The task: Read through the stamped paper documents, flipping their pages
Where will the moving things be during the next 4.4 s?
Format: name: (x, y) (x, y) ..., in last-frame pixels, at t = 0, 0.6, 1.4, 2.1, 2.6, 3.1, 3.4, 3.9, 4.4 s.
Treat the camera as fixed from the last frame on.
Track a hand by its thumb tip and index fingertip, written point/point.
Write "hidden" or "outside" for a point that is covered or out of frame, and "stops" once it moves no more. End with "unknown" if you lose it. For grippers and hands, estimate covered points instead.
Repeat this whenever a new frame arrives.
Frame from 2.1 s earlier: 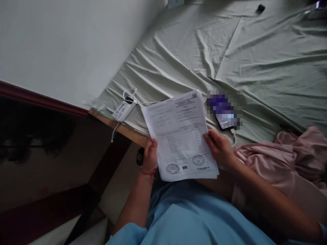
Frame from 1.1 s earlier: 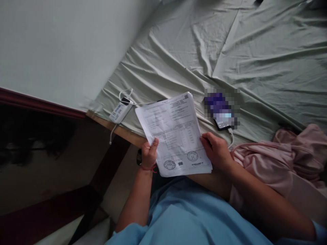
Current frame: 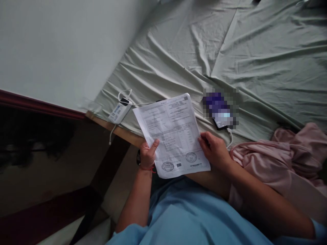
right hand: (200, 139)/(199, 140) (200, 139)/(199, 141) (200, 139)/(199, 141) (203, 138)/(200, 138) (225, 151)/(221, 153) (236, 116)/(229, 113) (233, 118)/(225, 116) (234, 117)/(228, 115) (242, 112)/(237, 113)

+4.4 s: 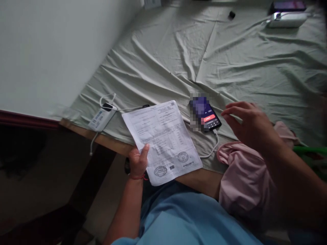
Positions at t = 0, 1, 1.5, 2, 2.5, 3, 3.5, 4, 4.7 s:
right hand: (223, 115)/(219, 115) (209, 103)/(203, 103) (209, 102)/(203, 101) (211, 104)/(204, 105) (211, 104)/(205, 106) (212, 106)/(205, 108) (211, 108)/(205, 109) (211, 107)/(204, 109) (217, 105)/(210, 108)

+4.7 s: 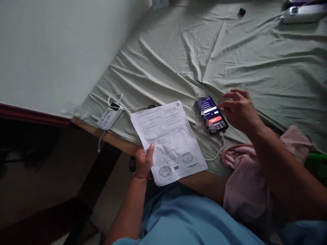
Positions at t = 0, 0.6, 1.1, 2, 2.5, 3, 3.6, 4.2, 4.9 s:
stack of stamped paper documents: (169, 143) (168, 143) (165, 143) (161, 143) (164, 141) (167, 143) (174, 141) (176, 143) (177, 147)
left hand: (154, 144)/(156, 144) (153, 145)/(155, 143) (151, 146)/(152, 142) (145, 149)/(141, 141) (147, 145)/(149, 141) (151, 147)/(153, 143) (145, 149)/(148, 151) (151, 148)/(152, 143) (150, 149)/(149, 144)
right hand: (223, 107)/(217, 110) (221, 113)/(217, 114) (217, 118)/(210, 116) (186, 146)/(188, 153) (189, 144)/(187, 145) (191, 144)/(192, 145) (202, 137)/(202, 137) (196, 140)/(197, 139) (193, 143)/(192, 141)

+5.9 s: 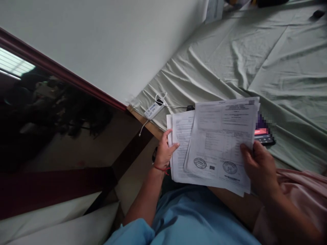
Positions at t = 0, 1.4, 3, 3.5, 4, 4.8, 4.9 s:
stack of stamped paper documents: (216, 146) (210, 153) (211, 154) (214, 157) (214, 160) stops
left hand: (180, 143)/(172, 130) (177, 143)/(175, 145) (173, 143)/(172, 139) (176, 142)/(177, 143) (180, 142)/(182, 146) (180, 142)/(180, 150) (179, 141)/(179, 150)

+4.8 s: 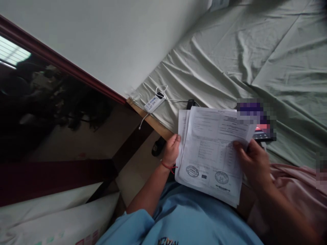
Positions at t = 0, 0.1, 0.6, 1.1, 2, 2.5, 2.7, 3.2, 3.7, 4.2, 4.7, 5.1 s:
stack of stamped paper documents: (214, 153) (214, 154) (214, 155) (213, 156) (213, 155) (210, 154) (210, 154) (211, 154) (208, 155) (203, 169) (206, 165) (209, 164)
left hand: (180, 135)/(179, 144) (179, 135)/(179, 143) (182, 136)/(181, 146) (182, 137)/(181, 146) (183, 136)/(182, 146) (183, 136)/(185, 142) (183, 135)/(183, 143) (182, 134)/(184, 143) (181, 140)/(184, 143) (180, 157)/(184, 152) (185, 169)/(190, 164) (185, 146)/(191, 142)

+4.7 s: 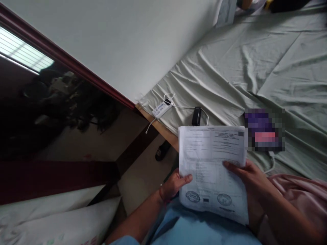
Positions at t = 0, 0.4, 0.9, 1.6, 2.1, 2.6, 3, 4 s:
stack of stamped paper documents: (213, 171) (216, 171) (216, 169) (219, 177) (219, 172) (220, 178) stops
left hand: (191, 174)/(197, 170) (192, 151)/(197, 148) (190, 150)/(194, 144) (191, 141)/(193, 132) (197, 140)/(200, 139) unknown
right hand: (225, 162)/(220, 162) (228, 162)/(222, 162) (231, 158)/(224, 158) (235, 153)/(227, 148) (239, 150)/(242, 136) (218, 133)/(210, 130) (210, 133)/(210, 137) (231, 161)/(228, 159)

